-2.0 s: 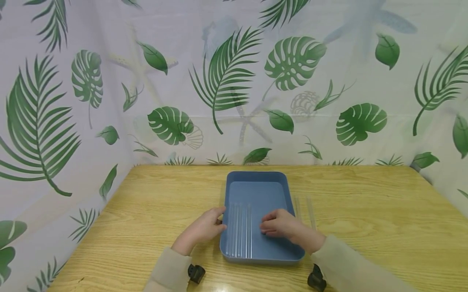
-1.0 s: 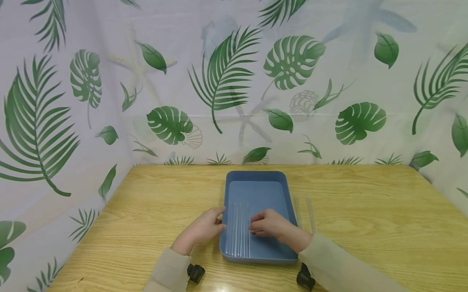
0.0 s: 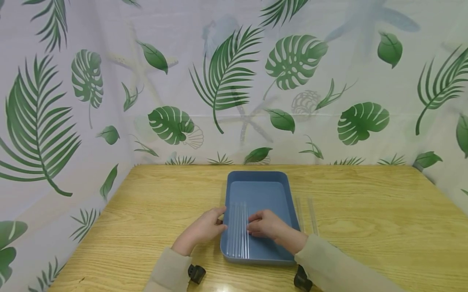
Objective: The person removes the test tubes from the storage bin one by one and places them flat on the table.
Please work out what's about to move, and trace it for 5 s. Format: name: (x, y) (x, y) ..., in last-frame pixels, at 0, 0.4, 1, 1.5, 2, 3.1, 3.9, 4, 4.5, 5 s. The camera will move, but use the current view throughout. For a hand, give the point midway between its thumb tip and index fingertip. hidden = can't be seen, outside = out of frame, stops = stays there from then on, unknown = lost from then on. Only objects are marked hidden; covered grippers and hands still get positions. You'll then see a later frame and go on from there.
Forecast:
clear glass test tube: (246, 230) (245, 231) (244, 230) (244, 229) (248, 228) (270, 222) (290, 221) (292, 221) (300, 221) (309, 221)
right hand: (254, 218) (252, 219) (250, 219) (250, 219) (254, 216) (273, 209) (291, 209) (293, 209) (300, 210) (309, 209)

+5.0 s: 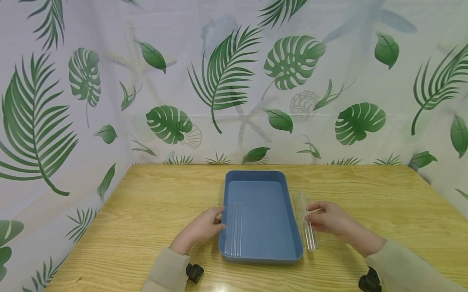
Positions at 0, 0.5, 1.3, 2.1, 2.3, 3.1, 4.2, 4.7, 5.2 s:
clear glass test tube: (306, 221) (317, 220) (326, 220) stops
right hand: (307, 208) (317, 208) (325, 210) stops

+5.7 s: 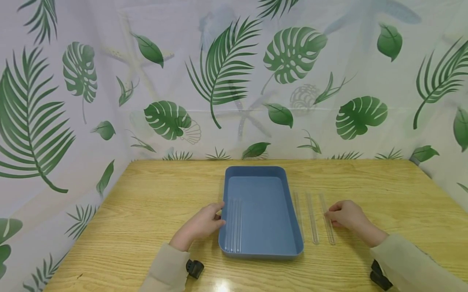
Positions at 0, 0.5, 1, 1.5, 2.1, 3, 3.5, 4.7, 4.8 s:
right hand: (327, 208) (328, 208) (325, 201) (315, 195) (307, 196) (279, 202) (267, 207) (254, 215) (253, 215)

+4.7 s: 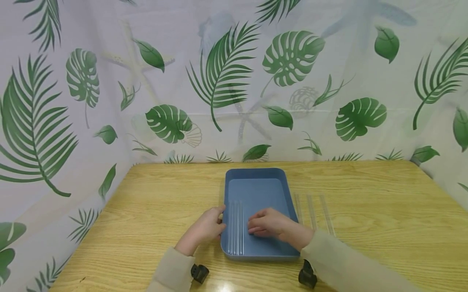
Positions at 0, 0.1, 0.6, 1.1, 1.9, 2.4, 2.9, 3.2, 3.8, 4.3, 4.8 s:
clear glass test tube: (241, 228) (241, 228) (241, 228) (241, 228) (237, 226) (237, 226) (240, 224) (242, 221) (261, 215) (277, 214) (285, 213)
right hand: (255, 216) (254, 217) (251, 217) (249, 216) (244, 217) (243, 218) (245, 214) (247, 211) (265, 206) (279, 206) (287, 205)

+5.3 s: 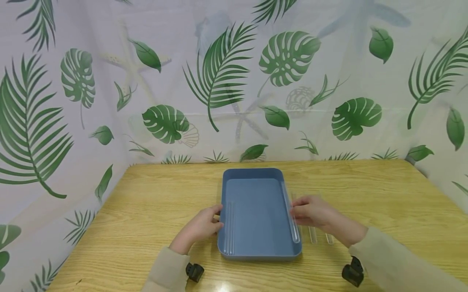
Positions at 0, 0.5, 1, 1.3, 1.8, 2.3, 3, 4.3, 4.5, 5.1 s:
clear glass test tube: (290, 213) (300, 214) (311, 215) (320, 217) (332, 217) (338, 219) stops
right hand: (291, 204) (301, 205) (311, 206) (319, 207) (332, 206) (336, 208) (336, 209) stops

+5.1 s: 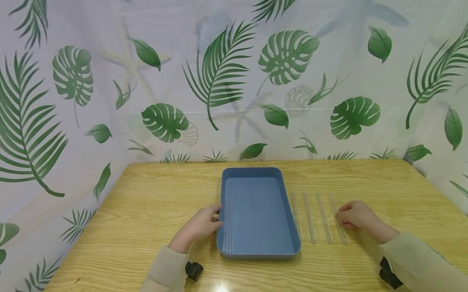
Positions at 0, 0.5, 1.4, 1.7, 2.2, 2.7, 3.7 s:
right hand: (338, 209) (338, 207) (326, 195) (316, 197) (308, 198) (289, 198) (271, 205)

